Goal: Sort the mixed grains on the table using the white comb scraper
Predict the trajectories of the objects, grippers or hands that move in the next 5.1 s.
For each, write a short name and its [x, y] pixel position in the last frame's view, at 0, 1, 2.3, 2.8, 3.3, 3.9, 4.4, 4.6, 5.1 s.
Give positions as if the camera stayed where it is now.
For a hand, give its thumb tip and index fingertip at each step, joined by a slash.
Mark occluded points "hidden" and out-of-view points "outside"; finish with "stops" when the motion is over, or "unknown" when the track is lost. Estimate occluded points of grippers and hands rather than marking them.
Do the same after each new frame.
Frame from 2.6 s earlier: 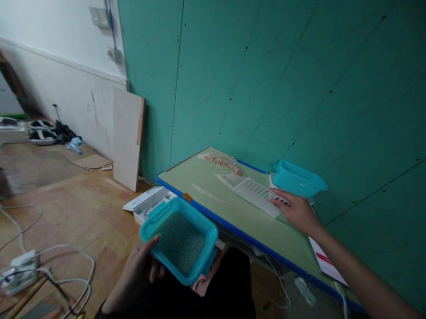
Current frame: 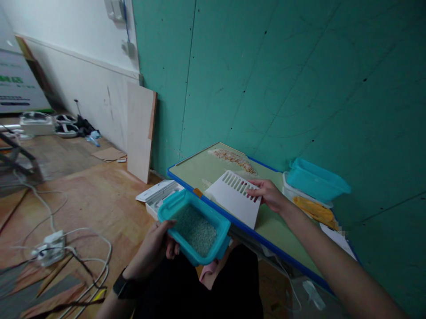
teal plastic container with rice: [194, 228] [192, 226] [189, 222] stops
white comb scraper: [234, 198] [235, 194] [229, 187] [218, 183] [219, 189] [283, 200] [276, 197] [264, 189] [243, 171]
small heap of white rice: [208, 188] [207, 186] [202, 186] [199, 188] [217, 183] [238, 178] [238, 178] [234, 176] [234, 180]
left hand: [179, 219]/[169, 251] [176, 218]/[166, 248] [173, 214]/[162, 241] [172, 214]/[161, 242] [174, 214]/[162, 240] [177, 219]/[165, 249] stops
right hand: [243, 192]/[240, 186] [243, 189]/[239, 182] [237, 182]/[235, 176] [226, 179]/[224, 175] [227, 184]/[225, 178] [289, 197]/[285, 187] [286, 194]/[280, 185] [274, 186]/[268, 178] [253, 168]/[248, 164]

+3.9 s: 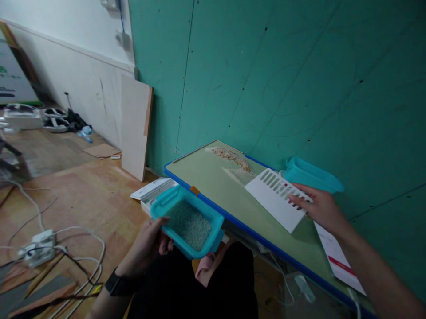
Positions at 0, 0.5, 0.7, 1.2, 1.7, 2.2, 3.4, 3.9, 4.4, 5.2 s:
teal plastic container with rice: [187, 222] [188, 221] [188, 222] [187, 222] [187, 222] [187, 222] [192, 229] [197, 230] [197, 229] [188, 223]
white comb scraper: [279, 198] [273, 195] [261, 188] [240, 169] [226, 172] [217, 161] [236, 194] [253, 189] [242, 199] [246, 187]
small heap of white rice: [234, 176] [234, 176] [231, 174] [231, 178] [220, 179] [217, 181] [215, 185] [214, 188] [210, 186] [205, 184]
left hand: [173, 218]/[161, 248] [174, 218]/[164, 247] [174, 218]/[163, 248] [173, 217]/[163, 248] [172, 217]/[161, 249] [172, 217]/[161, 249] [181, 225]/[172, 262] [184, 222]/[172, 254] [181, 221]/[172, 253] [170, 216]/[160, 247]
right hand: [285, 195]/[282, 186] [282, 192]/[276, 183] [271, 184]/[264, 176] [250, 167]/[245, 163] [234, 171]/[228, 162] [227, 166]/[221, 158] [260, 216]/[241, 198] [263, 190]/[256, 180] [249, 193]/[246, 188] [253, 183]/[251, 176]

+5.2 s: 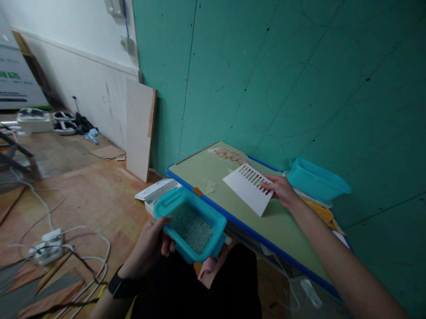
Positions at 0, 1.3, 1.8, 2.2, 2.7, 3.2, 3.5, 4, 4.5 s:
teal plastic container with rice: [191, 224] [184, 218] [186, 219] [191, 223] stops
white comb scraper: [250, 188] [219, 180] [217, 188] [272, 185] [269, 186] [244, 167] [239, 167] [226, 176] [217, 183]
small heap of white rice: [208, 185] [199, 187] [221, 180] [237, 175] [237, 175] [237, 176] [236, 177] hidden hidden
left hand: [173, 216]/[163, 248] [170, 212]/[159, 239] [172, 214]/[161, 243] [177, 218]/[167, 253] [177, 217]/[170, 247] [174, 218]/[168, 250] stops
right hand: [256, 184]/[254, 177] [226, 176]/[223, 172] [226, 181]/[224, 176] [278, 182]/[276, 173] [277, 184]/[272, 175] [252, 164]/[248, 156] [245, 165]/[240, 157] [242, 186]/[231, 176] [244, 200]/[224, 183]

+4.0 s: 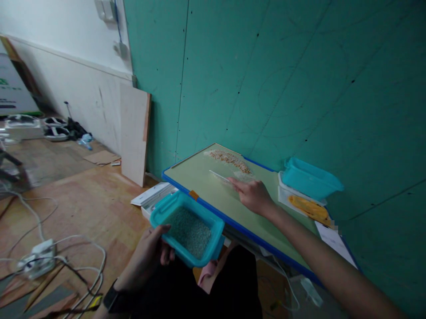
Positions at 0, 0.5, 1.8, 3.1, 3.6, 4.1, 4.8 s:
teal plastic container with rice: [188, 229] [187, 229] [200, 239] [192, 231] [191, 232] [184, 226] [184, 226]
white comb scraper: [222, 178] [212, 185] [264, 201] [239, 198] [241, 193] [241, 193] [226, 190]
small heap of white rice: hidden hidden [217, 192] [209, 189] [209, 186] [210, 188] [201, 199]
left hand: [173, 225]/[162, 257] [174, 225]/[163, 258] [183, 229]/[173, 266] [175, 221]/[167, 250] [174, 222]/[165, 251] [169, 218]/[159, 246] [170, 217]/[159, 246]
right hand: [237, 187]/[227, 178] [239, 202]/[220, 186] [273, 196]/[270, 188] [246, 192]/[243, 185] [250, 188]/[247, 181] [248, 187]/[245, 181] [235, 184]/[232, 178]

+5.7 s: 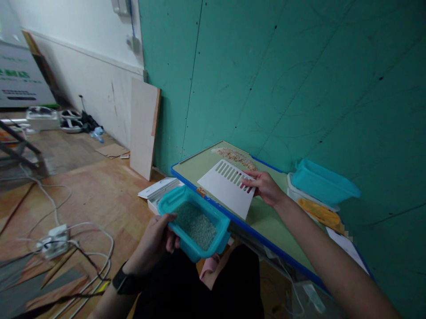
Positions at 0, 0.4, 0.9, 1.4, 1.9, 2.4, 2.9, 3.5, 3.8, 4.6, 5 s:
white comb scraper: [228, 188] [237, 172] [214, 182] [211, 188] [213, 188] [222, 185] [279, 178] [287, 193] [272, 179] [256, 167] [250, 170]
small heap of white rice: [202, 192] [217, 183] [209, 193] [206, 196] [224, 188] [239, 181] [250, 176] [250, 176] [248, 173] [246, 174] [243, 175]
left hand: [181, 214]/[169, 244] [180, 214]/[171, 242] [181, 213]/[171, 244] [181, 214]/[172, 244] [180, 216]/[171, 245] [180, 218]/[171, 249] [178, 219]/[167, 255] [177, 217]/[169, 248] [178, 218]/[168, 250] stops
right hand: [239, 181]/[236, 174] [245, 170]/[241, 162] [228, 190]/[217, 179] [225, 194]/[213, 183] [228, 190]/[217, 178] [234, 186]/[225, 176] [286, 175]/[286, 168] [299, 190]/[294, 183] [282, 176]/[277, 169] [261, 164]/[259, 163] [256, 169]/[253, 169]

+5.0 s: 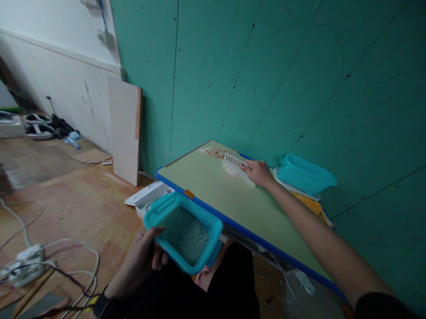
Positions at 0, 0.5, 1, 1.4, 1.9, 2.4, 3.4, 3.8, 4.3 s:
teal plastic container with rice: [184, 232] [184, 232] [186, 239] [187, 243] [186, 239] [191, 241] [192, 238] [198, 236] [196, 236]
white comb scraper: [238, 168] [220, 178] [205, 180] [248, 176] [244, 187] [256, 194] [253, 195] [236, 193] [233, 192]
small heap of white rice: [232, 174] [226, 178] [219, 182] [213, 187] [213, 187] [214, 186] [215, 190] [207, 188] [206, 191]
right hand: [242, 166]/[240, 167] [231, 184]/[227, 183] [217, 187]/[214, 187] [250, 166]/[252, 167] [248, 181]/[255, 181] [261, 188]/[262, 185] [259, 190]/[259, 185] [241, 187]/[245, 184] [237, 185]/[242, 183]

